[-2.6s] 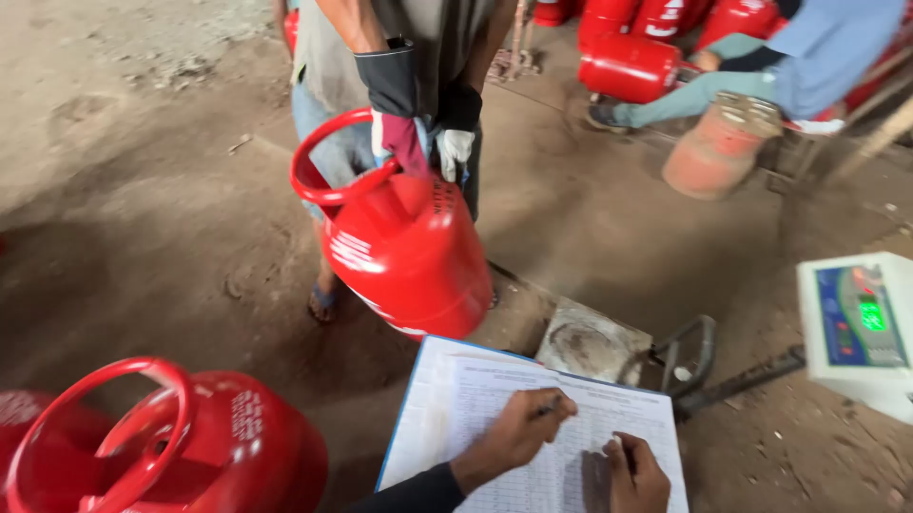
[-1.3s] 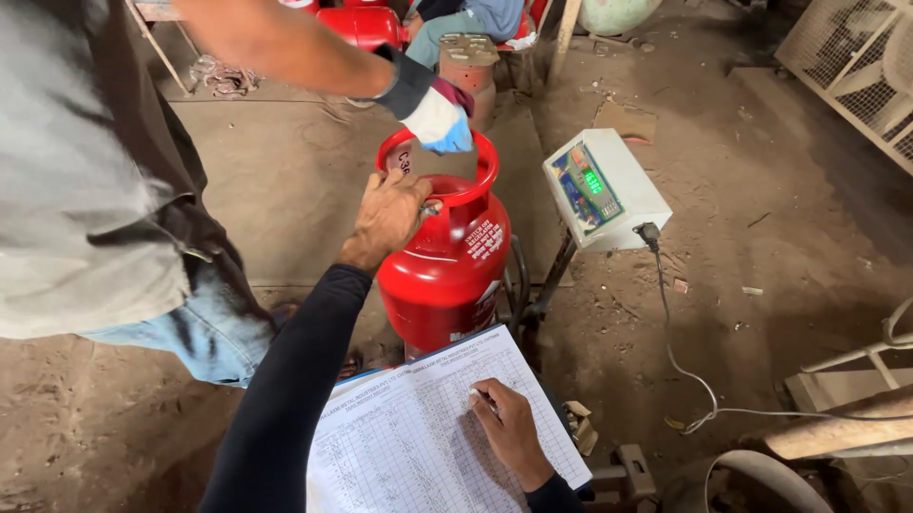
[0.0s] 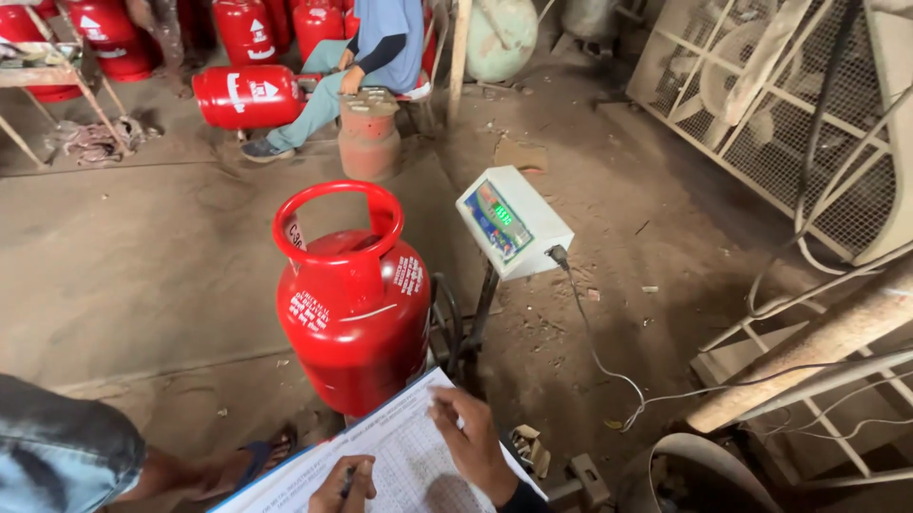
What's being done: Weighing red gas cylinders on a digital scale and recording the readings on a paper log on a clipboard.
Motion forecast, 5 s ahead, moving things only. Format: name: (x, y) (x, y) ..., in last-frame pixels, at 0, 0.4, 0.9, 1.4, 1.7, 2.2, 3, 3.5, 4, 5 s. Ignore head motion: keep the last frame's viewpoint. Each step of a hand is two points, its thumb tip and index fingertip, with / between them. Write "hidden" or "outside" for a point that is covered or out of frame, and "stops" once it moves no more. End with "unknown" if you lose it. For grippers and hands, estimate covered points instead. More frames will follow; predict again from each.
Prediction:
black pen: (347, 483) (364, 468) (372, 472) (369, 465) (368, 496) (445, 455) (423, 455) (421, 454) (421, 455) (402, 481)
small white chalk piece: hidden (401, 272) (400, 281) (391, 328) (370, 372) (330, 454) hidden hidden hidden hidden
left hand: (364, 460)/(370, 461) (381, 454)/(381, 453) (389, 454)/(388, 458) (385, 453)/(386, 457) (343, 465)/(381, 441) (344, 434)/(350, 432) (361, 440)/(362, 439) (360, 441)/(359, 441) (361, 441)/(361, 442) (400, 432)/(406, 432)
right hand: (436, 410)/(428, 396) (402, 280)/(402, 278) (400, 287)/(401, 287) (392, 332)/(393, 330) (379, 502)/(370, 479) (431, 444)/(437, 448) (404, 447)/(408, 454) (404, 443)/(407, 451) (405, 446)/(409, 454) (406, 458)/(392, 436)

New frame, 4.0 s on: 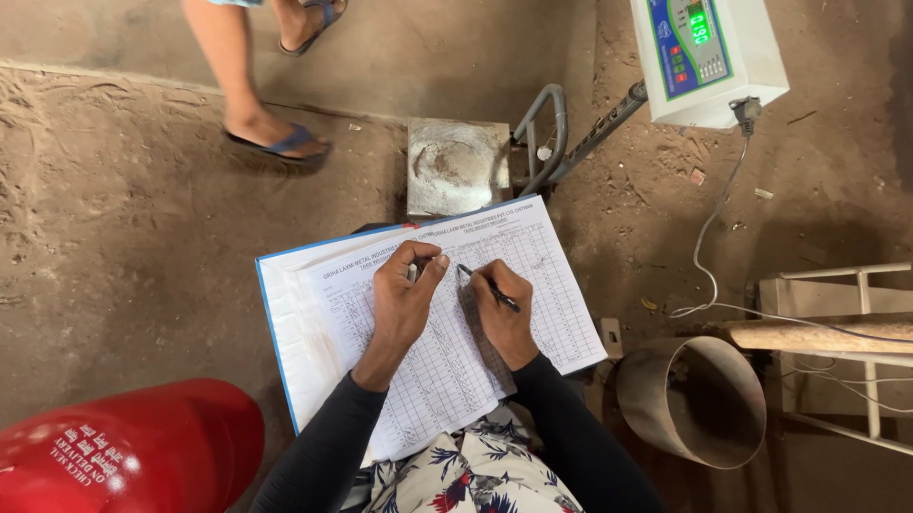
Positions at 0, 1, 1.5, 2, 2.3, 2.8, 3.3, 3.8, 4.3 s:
black pen: (491, 288) (466, 305) (468, 291) (471, 277) (460, 278) (461, 286) (449, 286) (468, 180) (490, 59)
red gas cylinder: (135, 450) (135, 450) (135, 450) (135, 450) (135, 450) (135, 450) (135, 450) (468, 129) (496, 115)
left hand: (443, 258)/(440, 257) (477, 260)/(482, 262) (464, 248)/(464, 240) (487, 280)/(483, 269) (484, 284)/(472, 277) (479, 287)/(473, 285) (471, 283)/(462, 290) (403, 96)/(385, 45) (493, 61)/(483, 38)
right hand: (477, 275)/(479, 283) (477, 287)/(473, 263) unknown

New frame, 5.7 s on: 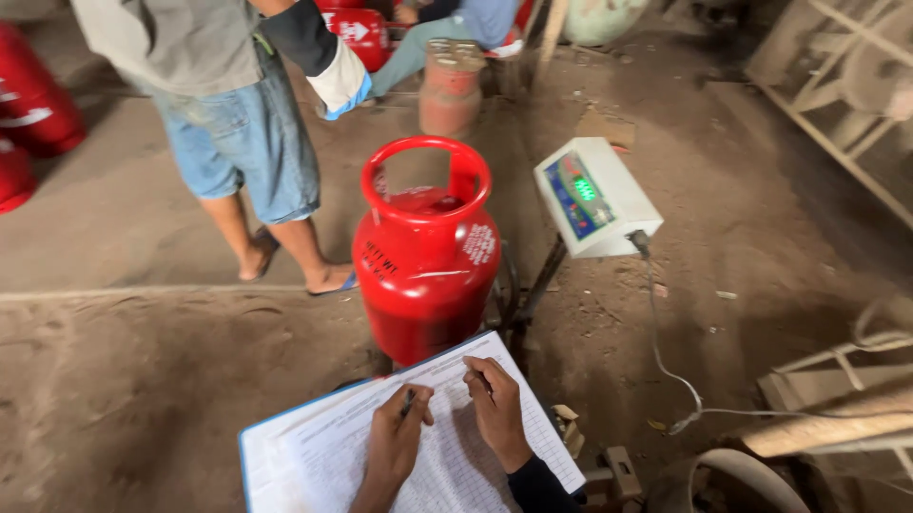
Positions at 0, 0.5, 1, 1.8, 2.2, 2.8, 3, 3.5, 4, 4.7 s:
black pen: (407, 403) (408, 403) (420, 400) (427, 460) (473, 475) (474, 484) (463, 487) (473, 486) (537, 468) (537, 392)
paper log in blue folder: (414, 442) (414, 442) (414, 442) (414, 442) (414, 442) (406, 456) (403, 458) (400, 457) (385, 466) (406, 444)
small white chalk piece: (469, 372) (481, 272) (480, 259) hidden hidden hidden hidden hidden hidden hidden
left hand: (424, 391)/(433, 400) (427, 393)/(432, 398) (438, 387)/(441, 398) (414, 424)/(451, 417) (361, 476)/(360, 462) (314, 501)/(299, 476) (316, 499)/(300, 477) (318, 499)/(302, 477) (446, 493)/(433, 446) (501, 476)/(483, 408)
right hand: (467, 374)/(461, 361) (481, 276)/(482, 272) (477, 261)/(480, 261) (426, 475)/(418, 446) (464, 480)/(459, 461) (459, 508)/(465, 454) outside/(446, 465) (446, 510)/(449, 465) (503, 458)/(512, 430) (516, 380)/(515, 377)

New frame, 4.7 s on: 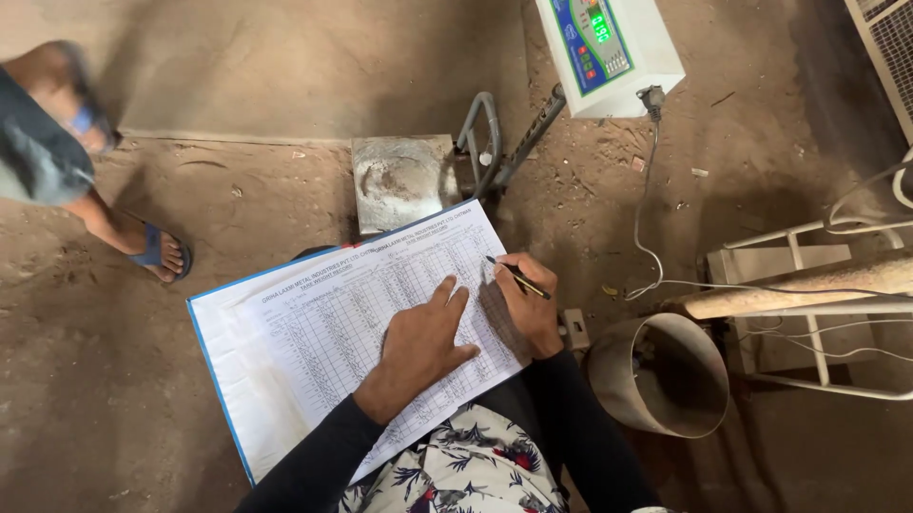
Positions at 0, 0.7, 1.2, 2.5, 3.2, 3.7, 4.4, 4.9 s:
black pen: (519, 278) (530, 283) (529, 283) (342, 242) (418, 42) (414, 46) (356, 285) (370, 287)
small white chalk piece: hidden hidden hidden (468, 277) (466, 279) (460, 280) (461, 197) (461, 124)
red gas cylinder: hidden hidden hidden (308, 129) (419, 118) (414, 115) (392, 111) (392, 111)
left hand: (474, 355)/(461, 290) (475, 346)/(465, 293) (474, 345)/(464, 295) (364, 214)/(370, 212) (422, 43)/(412, 24) (429, 48)/(411, 29) (381, 269)/(395, 277) (389, 278)/(390, 282)
right hand: (499, 265)/(497, 260) (513, 268)/(512, 272) (516, 266)/(514, 271) (466, 279)/(466, 277) (463, 281)/(461, 283) (458, 284)/(457, 278) (461, 284)/(458, 268) (461, 129)/(460, 124)

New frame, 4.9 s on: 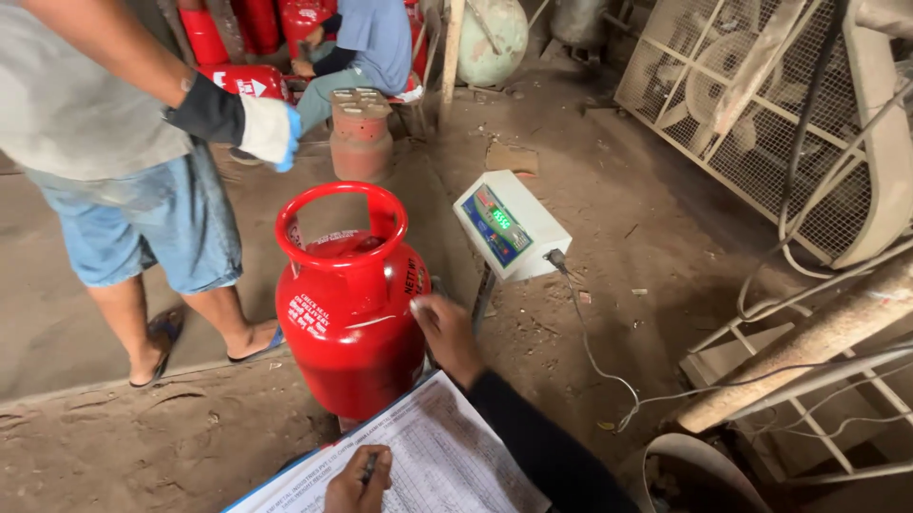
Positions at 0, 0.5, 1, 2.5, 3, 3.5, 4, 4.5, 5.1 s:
black pen: (368, 467) (378, 463) (411, 502) outside outside outside outside outside outside
paper log in blue folder: (407, 463) (407, 463) (407, 463) (365, 507) (364, 500) (360, 500) (363, 499) (366, 511) (366, 511)
left hand: (384, 453)/(387, 457) (394, 455)/(391, 456) (395, 467)/(430, 449) outside outside outside outside outside (391, 498)/(407, 494)
right hand: (416, 307)/(415, 304) (413, 295)/(411, 293) (419, 503)/(411, 481) outside outside outside outside outside outside/(394, 504)

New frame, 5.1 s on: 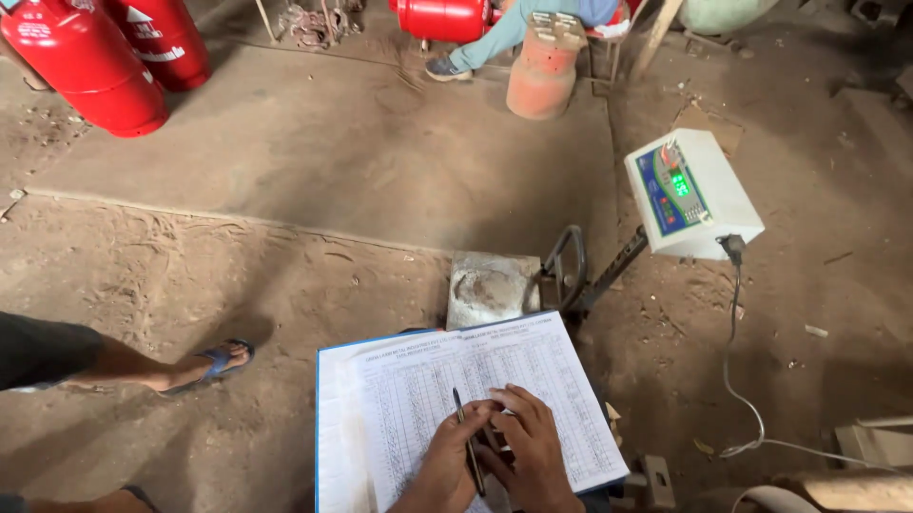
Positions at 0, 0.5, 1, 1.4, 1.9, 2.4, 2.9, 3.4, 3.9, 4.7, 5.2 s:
black pen: (468, 442) (461, 400) (451, 399) (468, 319) (488, 219) (533, 188) (472, 283) (422, 361) (444, 378) (461, 381) (488, 449)
small white chalk piece: hidden (525, 374) (523, 376) (521, 377) (520, 379) (520, 381) (515, 379) (533, 303) (550, 224) (573, 246) hidden
red gas cylinder: hidden (154, 461) (154, 461) (154, 461) (515, 235) (518, 227) stops
left hand: (482, 404)/(495, 407) (476, 391)/(475, 392) (475, 390)/(472, 400) (408, 290)/(394, 255) (505, 218)/(489, 203) (541, 189)/(528, 174) (528, 194)/(525, 168) (439, 352)/(450, 362) (465, 363)/(462, 372) (482, 376)/(479, 381) (476, 407)/(516, 414)
right hand: (483, 446)/(486, 411) (521, 375)/(520, 376) (522, 379)/(523, 377) (516, 377)/(515, 375) (517, 381)/(518, 382) (515, 380)/(515, 383) (511, 380)/(511, 372) (523, 371)/(519, 357) (550, 224)/(552, 220) (567, 252)/(569, 252) (491, 456)/(488, 434)

